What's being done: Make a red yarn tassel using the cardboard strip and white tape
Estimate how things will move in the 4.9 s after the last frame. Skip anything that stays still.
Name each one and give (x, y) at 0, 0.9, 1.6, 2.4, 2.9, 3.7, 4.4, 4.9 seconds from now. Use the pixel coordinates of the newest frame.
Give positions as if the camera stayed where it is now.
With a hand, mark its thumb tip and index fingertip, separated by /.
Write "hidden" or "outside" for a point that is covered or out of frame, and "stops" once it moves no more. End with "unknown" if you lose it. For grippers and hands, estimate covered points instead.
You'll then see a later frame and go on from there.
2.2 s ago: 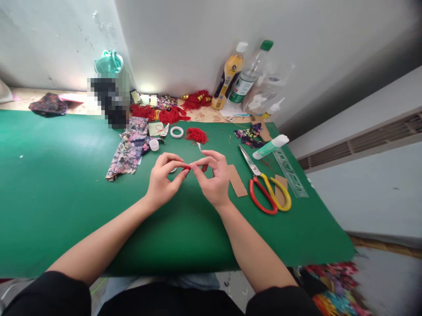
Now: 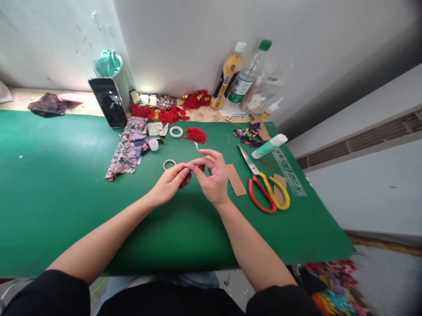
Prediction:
short strip of white tape: (196, 147) (199, 147) (201, 147) (189, 165) stops
right hand: (189, 165)/(198, 153) (191, 164)/(201, 153) (193, 163)/(203, 154) (191, 167)/(195, 169) stops

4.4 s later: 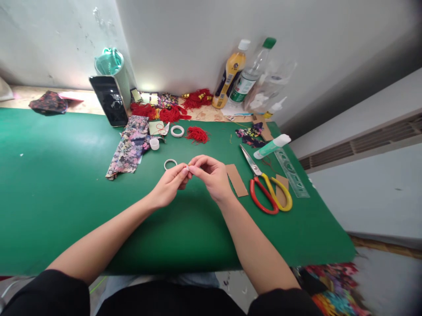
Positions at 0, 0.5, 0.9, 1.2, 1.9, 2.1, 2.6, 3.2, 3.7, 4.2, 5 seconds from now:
left hand: (194, 166)/(188, 178) (193, 167)/(188, 180) (195, 170)/(187, 180) (192, 167)/(185, 181) (189, 165)/(181, 180) (188, 164)/(181, 179) (187, 164)/(178, 181) (190, 165)/(181, 180) (189, 165)/(185, 182) (193, 175)/(191, 166) (188, 165)/(188, 164)

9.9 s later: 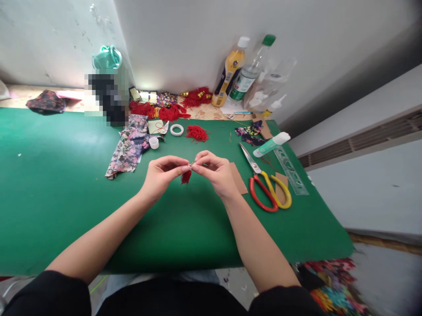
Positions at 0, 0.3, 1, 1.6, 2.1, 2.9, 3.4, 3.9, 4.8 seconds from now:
small red yarn tassel: (187, 175) (186, 173) (189, 172) (187, 174) (184, 172) stops
short strip of white tape: (191, 165) (188, 164) (189, 164) (189, 164) (187, 163) (185, 161) (183, 161) hidden hidden
left hand: (191, 167)/(187, 165) (189, 165)/(184, 161) (190, 167)/(190, 162) (192, 166)/(187, 161) (190, 164)/(187, 164) (184, 161)/(183, 158) (185, 160)/(181, 158) (187, 164)/(179, 157) (185, 163)/(168, 153)
right hand: (191, 167)/(195, 168) (191, 165)/(191, 163) (190, 165)/(192, 166) (189, 167)/(190, 166) (187, 167)/(188, 166) (184, 174)/(176, 167) (190, 170)/(176, 163) (182, 170)/(178, 169) (184, 166)/(181, 166)

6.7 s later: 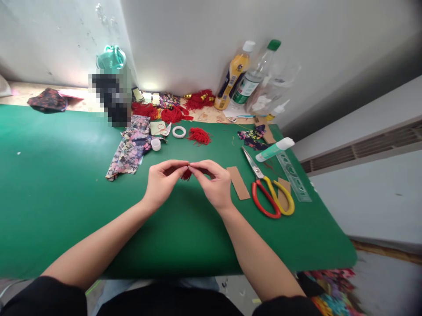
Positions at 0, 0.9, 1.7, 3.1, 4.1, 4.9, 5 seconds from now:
left hand: (190, 166)/(190, 165) (188, 169)/(183, 166) (188, 172)/(185, 169) (187, 166)/(186, 162) (191, 173)/(189, 161) (190, 164)/(184, 159) (191, 164)/(187, 165)

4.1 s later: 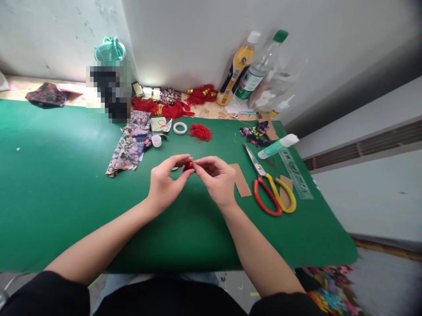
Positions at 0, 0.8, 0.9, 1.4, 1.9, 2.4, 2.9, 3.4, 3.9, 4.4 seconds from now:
left hand: (192, 170)/(191, 158) (192, 161)/(186, 156) (192, 161)/(188, 161) (193, 165)/(192, 162) (193, 163)/(186, 160) (193, 163)/(188, 163) (193, 163)/(187, 162) (195, 166)/(192, 166) (197, 167)/(192, 168) (193, 166)/(193, 165)
right hand: (193, 165)/(194, 164) (193, 165)/(196, 163) (194, 165)/(196, 163) (194, 166)/(197, 163) (197, 164)/(199, 162) (199, 163)/(198, 162) (203, 160)/(204, 159) (200, 161)/(196, 160) (197, 159)/(197, 164) (199, 161)/(197, 168)

